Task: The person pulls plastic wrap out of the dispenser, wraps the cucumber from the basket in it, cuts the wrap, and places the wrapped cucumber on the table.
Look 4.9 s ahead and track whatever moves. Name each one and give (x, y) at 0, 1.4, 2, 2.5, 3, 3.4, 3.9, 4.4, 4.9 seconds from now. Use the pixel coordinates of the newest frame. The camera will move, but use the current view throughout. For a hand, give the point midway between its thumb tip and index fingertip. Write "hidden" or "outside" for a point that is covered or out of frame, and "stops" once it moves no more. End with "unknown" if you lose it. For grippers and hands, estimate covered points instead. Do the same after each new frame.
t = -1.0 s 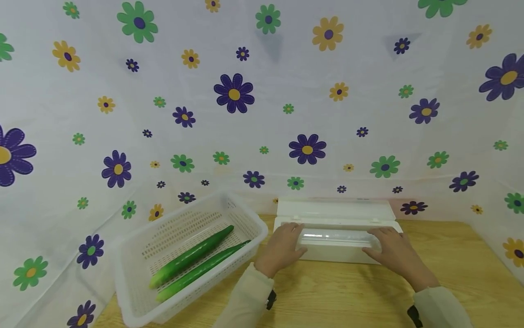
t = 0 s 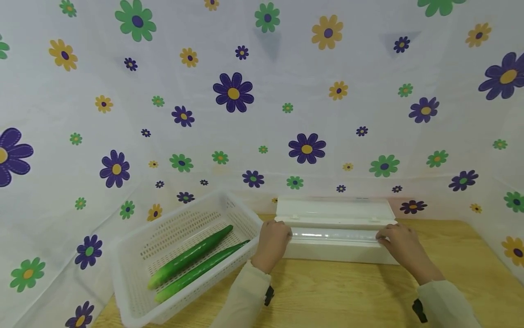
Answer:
left hand: (278, 233) (280, 221) (284, 224) (282, 225) (282, 223) (281, 225) (280, 224) (279, 216) (278, 214)
right hand: (363, 236) (363, 227) (359, 228) (360, 229) (364, 227) (365, 227) (366, 229) (369, 224) (371, 220)

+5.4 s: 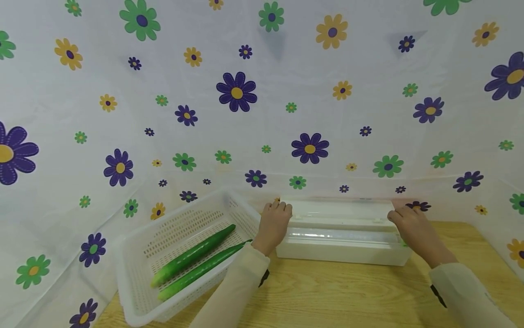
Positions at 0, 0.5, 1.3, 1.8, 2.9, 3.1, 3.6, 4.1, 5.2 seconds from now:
clear plastic wrap: (339, 226) (340, 225) (340, 221) (341, 218) (342, 214) (342, 214) (343, 211) (344, 209) (349, 231)
left hand: (280, 210) (281, 208) (280, 204) (279, 199) (277, 189) (277, 188) (277, 185) (276, 182) (276, 224)
right hand: (376, 217) (375, 211) (378, 208) (380, 202) (386, 194) (386, 191) (390, 187) (393, 182) (404, 225)

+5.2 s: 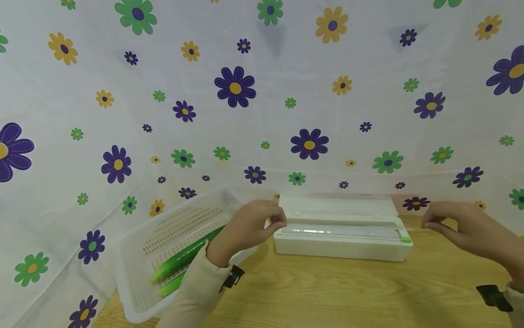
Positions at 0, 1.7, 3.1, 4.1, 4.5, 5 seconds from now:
clear plastic wrap: (348, 228) (343, 274) (341, 281) stops
left hand: (275, 221) (271, 299) (276, 298) (306, 313) (308, 320) (308, 317)
right hand: (403, 222) (394, 311) (383, 317) (381, 315) (384, 318) (354, 316)

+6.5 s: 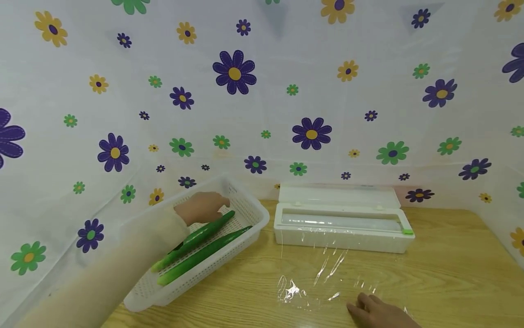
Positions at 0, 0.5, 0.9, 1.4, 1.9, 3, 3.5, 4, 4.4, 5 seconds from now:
green cucumber: (195, 241) (195, 241) (196, 240) (195, 227) (193, 197) (345, 274) (353, 288) (353, 297) (352, 298) (350, 293)
left hand: (222, 211) (202, 224) (195, 237) (197, 222) (200, 196) (326, 269) (333, 283) (334, 290) (334, 292) (321, 281)
right hand: (335, 312) (338, 315) (337, 314) (337, 315) (338, 316) (336, 321) (341, 326) unknown

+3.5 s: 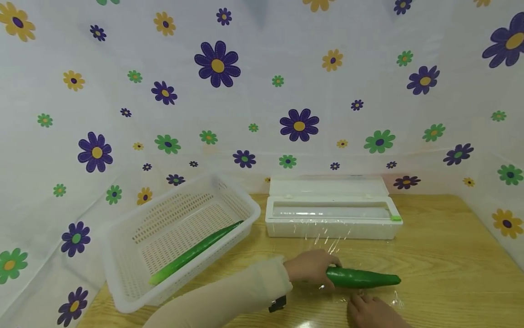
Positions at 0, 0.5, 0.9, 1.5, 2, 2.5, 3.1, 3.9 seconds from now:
left hand: (325, 273) (325, 280) (325, 282) (312, 272) stops

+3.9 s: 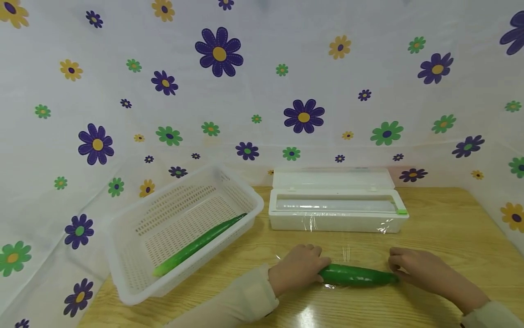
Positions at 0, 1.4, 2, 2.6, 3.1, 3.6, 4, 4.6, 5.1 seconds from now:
left hand: (313, 267) (313, 267) (313, 266) (310, 262) (311, 261) (311, 262) (310, 262) (310, 260) (276, 269)

